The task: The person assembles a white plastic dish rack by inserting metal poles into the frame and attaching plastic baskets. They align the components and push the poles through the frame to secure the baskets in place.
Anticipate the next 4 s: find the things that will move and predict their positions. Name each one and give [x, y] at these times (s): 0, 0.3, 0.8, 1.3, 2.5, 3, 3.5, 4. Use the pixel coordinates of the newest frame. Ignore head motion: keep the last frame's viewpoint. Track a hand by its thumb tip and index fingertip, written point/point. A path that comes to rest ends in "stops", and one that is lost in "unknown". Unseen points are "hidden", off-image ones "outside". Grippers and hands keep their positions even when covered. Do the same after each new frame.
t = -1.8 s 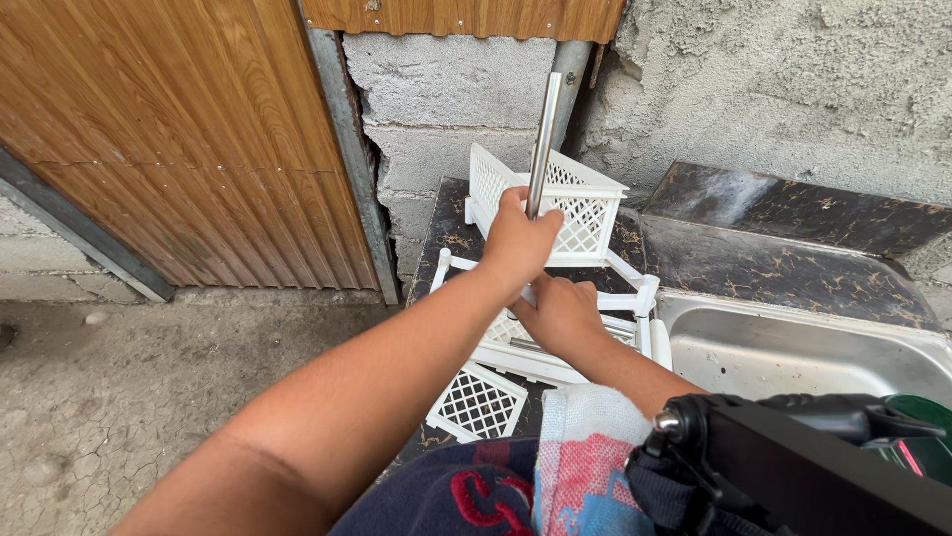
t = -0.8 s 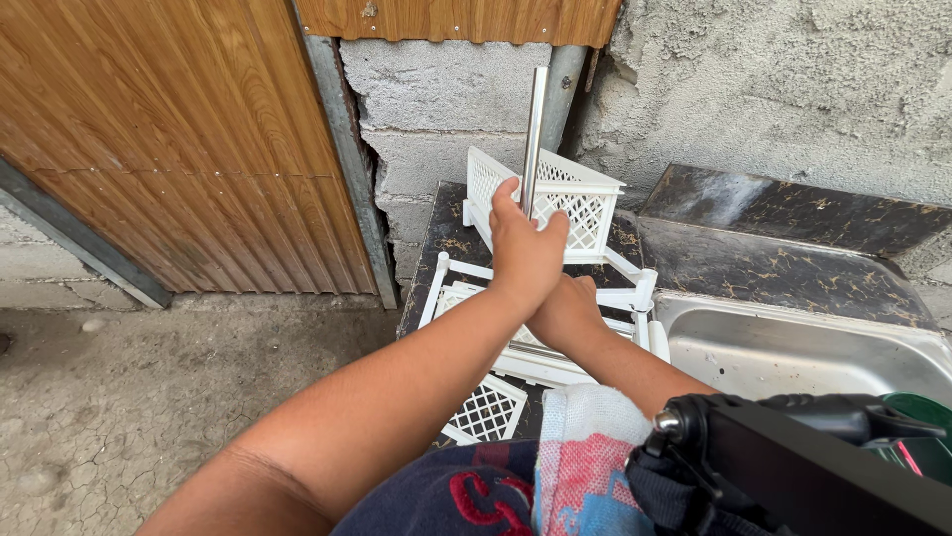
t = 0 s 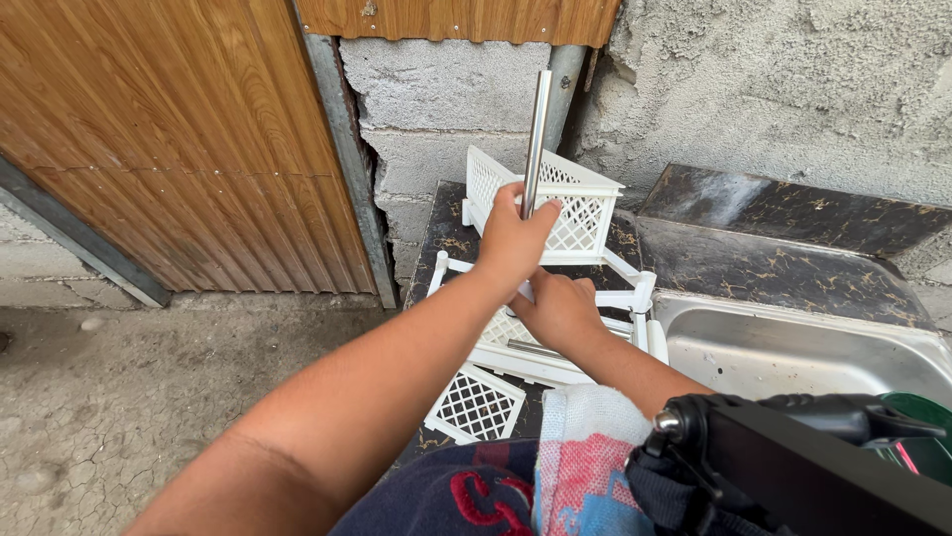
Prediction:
metal pole: [533, 171] [538, 169] [536, 175] [543, 170] [540, 180] [551, 164] [529, 171] [536, 154]
left hand: [551, 207]/[524, 196] [574, 220]/[513, 183] [554, 203]/[553, 219] [570, 219]/[513, 184] [561, 209]/[534, 198] [573, 227]/[518, 183] [548, 212]/[545, 227] [535, 185]/[540, 199]
right hand: [506, 297]/[529, 291] [515, 299]/[523, 294] [500, 297]/[530, 296] [517, 304]/[527, 304] [509, 307]/[527, 302] [517, 300]/[524, 286] [497, 296]/[522, 281] [503, 278]/[521, 263]

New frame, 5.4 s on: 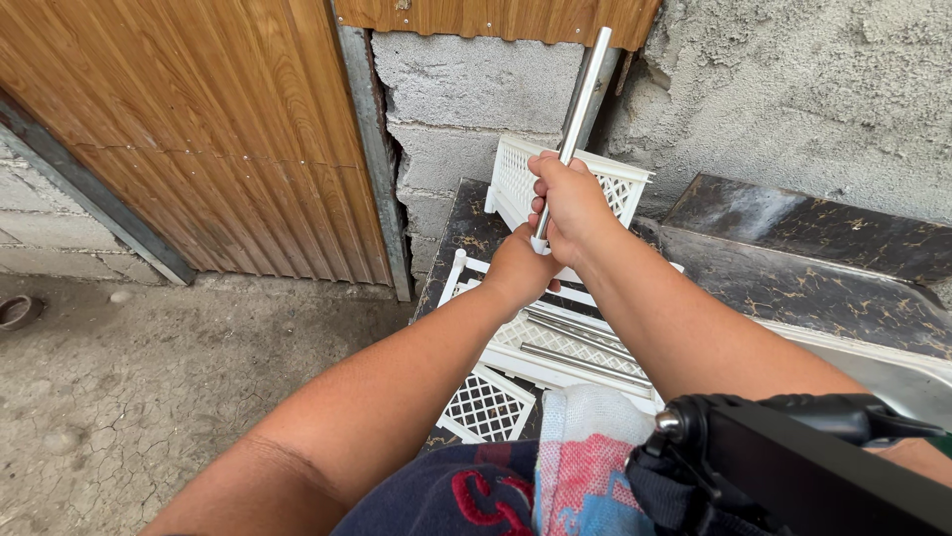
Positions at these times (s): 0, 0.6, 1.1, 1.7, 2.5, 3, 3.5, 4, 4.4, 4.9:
metal pole: [570, 138] [554, 133] [550, 142] [554, 133] [548, 136] [550, 138] [544, 143] [540, 145] [551, 147] [548, 137]
white plastic rack frame with lattice basket: [613, 208] [607, 201] [603, 207] [601, 202] [599, 205] [591, 212] [604, 205] [592, 217] [610, 207] [605, 210]
left hand: [570, 254]/[551, 236] [558, 252]/[540, 234] [562, 260]/[545, 246] [559, 251]/[535, 232] [557, 258]/[528, 233] [546, 252]/[539, 240] [561, 266]/[537, 250] [551, 265]/[539, 245] [569, 268]/[547, 252] [561, 248]/[546, 229]
right hand: [533, 163]/[541, 163] [524, 165]/[529, 164] [517, 166]/[515, 178] [513, 161]/[529, 161] [511, 167]/[523, 168] [505, 185]/[531, 167] [511, 171]/[515, 192] [503, 187]/[519, 178] [523, 167]/[524, 194] [510, 187]/[525, 167]

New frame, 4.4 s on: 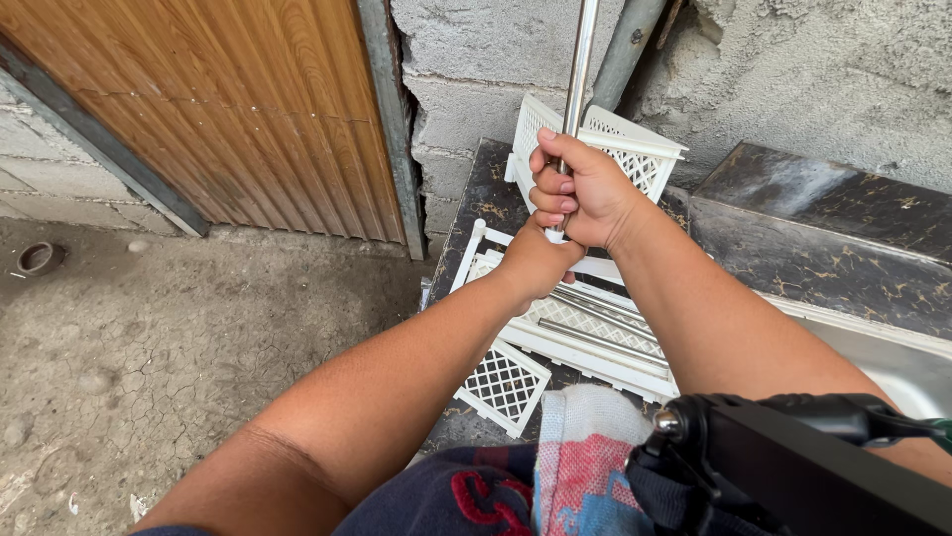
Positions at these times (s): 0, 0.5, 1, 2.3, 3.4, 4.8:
metal pole: [574, 110] [571, 98] [606, 30] [633, 3] [829, 256] hidden
white plastic rack frame with lattice basket: [637, 179] [630, 182] [666, 131] [673, 127] [648, 177] [626, 187]
left hand: [587, 245]/[564, 226] [579, 224]/[563, 201] [623, 214]/[593, 169] [584, 215]/[572, 168] [586, 238]/[593, 190] [574, 253]/[585, 201]
right hand: [541, 133]/[541, 164] [526, 156]/[543, 132] [562, 78]/[574, 75] [569, 56]/[587, 47] [804, 274]/[810, 267] [725, 241]/[705, 233]

